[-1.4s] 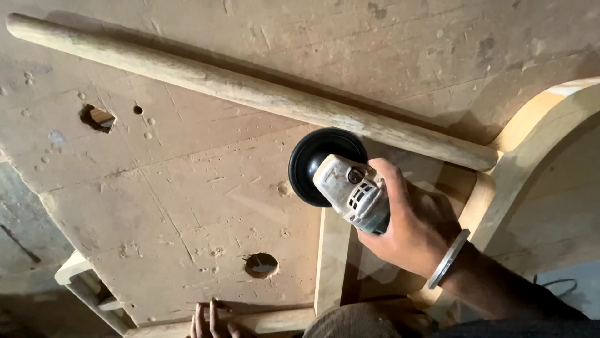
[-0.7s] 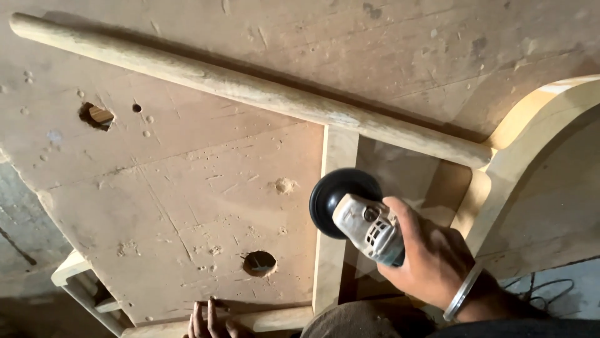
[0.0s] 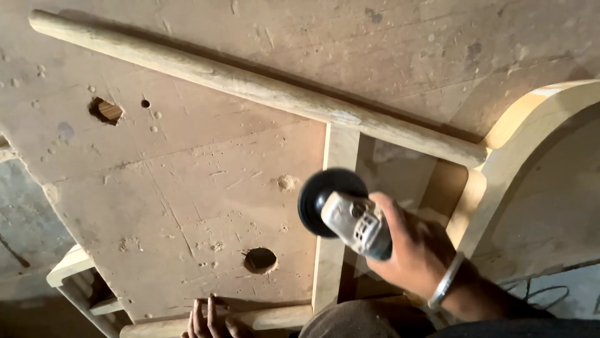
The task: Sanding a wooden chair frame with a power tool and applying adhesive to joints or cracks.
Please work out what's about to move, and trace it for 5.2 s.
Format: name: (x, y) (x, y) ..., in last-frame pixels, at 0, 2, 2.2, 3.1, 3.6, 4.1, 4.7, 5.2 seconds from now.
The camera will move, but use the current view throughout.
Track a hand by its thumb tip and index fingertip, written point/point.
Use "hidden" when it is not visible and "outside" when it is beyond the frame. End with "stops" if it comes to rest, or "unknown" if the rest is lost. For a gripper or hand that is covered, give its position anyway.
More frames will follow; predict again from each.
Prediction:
angle grinder with black sanding disc: (352, 221) (358, 226) (362, 193) (357, 188) (344, 267) (362, 193) (343, 313) (349, 245)
wooden chair side frame: (330, 244) hidden (332, 225) (333, 223) (337, 213) (341, 255) (356, 269) (354, 307)
right hand: (367, 250)/(373, 194) (373, 255)/(380, 194) (371, 225)/(383, 162) (367, 219)/(376, 158) (372, 300)/(363, 238) (375, 226)/(386, 174) (372, 327)/(349, 288) (372, 270)/(366, 211)

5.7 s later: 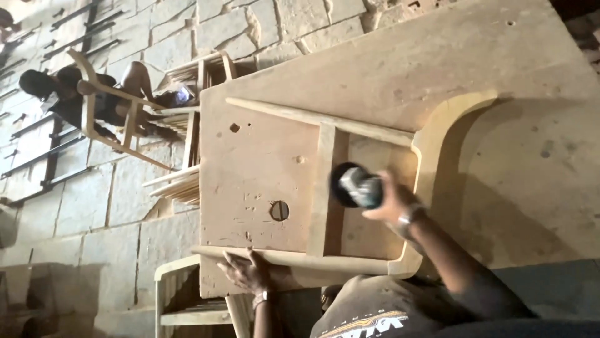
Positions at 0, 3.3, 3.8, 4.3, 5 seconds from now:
angle grinder with black sanding disc: (360, 187) hidden (537, 216) (443, 226) (341, 257)
wooden chair side frame: (322, 190) (289, 169) (289, 169) (289, 171) (287, 181)
left hand: (247, 247)/(221, 252) outside/(331, 330) (272, 247)/(260, 239) (268, 223)/(256, 209) (265, 224)/(261, 219)

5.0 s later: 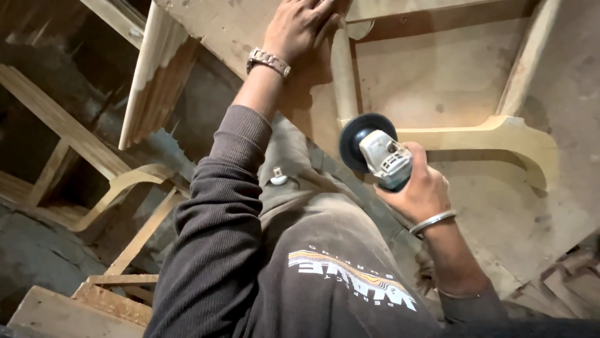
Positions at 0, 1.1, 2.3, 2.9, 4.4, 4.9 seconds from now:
angle grinder with black sanding disc: (382, 157) (384, 168) (408, 156) (541, 161) (530, 155) (520, 183)
wooden chair side frame: (431, 4) hidden outside outside outside outside
right hand: (376, 184)/(405, 146) (377, 193)/(404, 154) (403, 186)/(435, 149) (509, 176)/(567, 167) (507, 179)/(557, 163) (500, 202)/(547, 188)

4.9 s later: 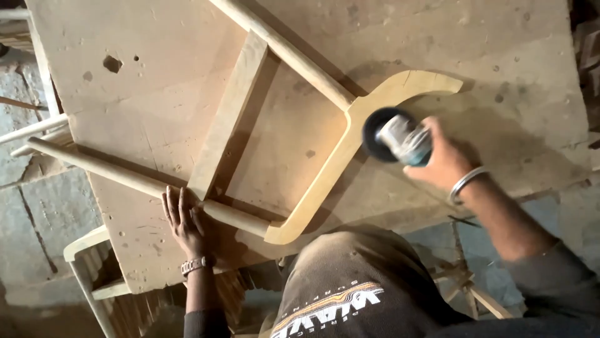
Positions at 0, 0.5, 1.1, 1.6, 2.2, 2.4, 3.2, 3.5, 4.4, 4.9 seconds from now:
angle grinder with black sanding disc: (405, 140) (395, 105) (451, 107) (427, 95) (494, 132) (474, 113) (339, 163) (346, 178) (462, 156) (487, 167)
wooden chair side frame: (228, 115) (226, 115) (227, 114) (224, 116) (223, 114) (224, 118) (226, 116) (226, 118) (211, 111) (198, 105)
left hand: (192, 206)/(183, 189) (192, 205)/(183, 189) (194, 203)/(184, 187) (193, 202)/(183, 187) (191, 203)/(182, 187) (191, 203)/(181, 188) (191, 206)/(182, 190) (193, 209)/(184, 192) (222, 196)/(168, 192) (193, 195)/(148, 186)
right hand: (410, 168)/(427, 120) (402, 136)/(420, 87) (443, 139)/(481, 95) (426, 127)/(457, 80) (473, 156)/(525, 123) (460, 143)/(509, 102) (363, 188)/(359, 143) (371, 203)/(366, 159) (441, 177)/(496, 149) (458, 176)/(488, 162)

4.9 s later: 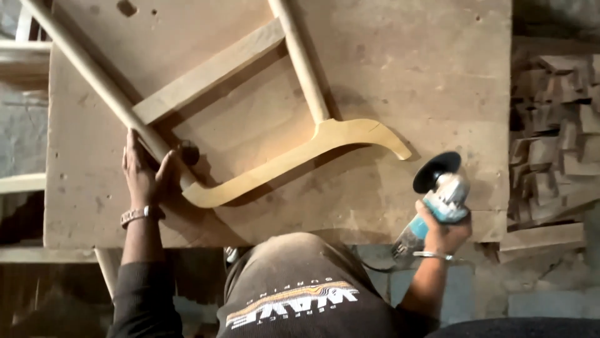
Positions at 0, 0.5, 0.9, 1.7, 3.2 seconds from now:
angle grinder with black sanding disc: (442, 200) (381, 149) (267, 176) (310, 165) (446, 152)
wooden chair side frame: (210, 71) (202, 75) (198, 75) (208, 74) (216, 84)
left hand: (173, 154)/(128, 130) (155, 153)/(128, 134) (147, 155)/(124, 136) (142, 160)/(132, 136) (247, 201)/(242, 183)
right hand: (420, 202)/(444, 197) (370, 173)/(399, 138) (276, 201)/(277, 156) (321, 194)/(332, 149) (427, 164)/(469, 156)

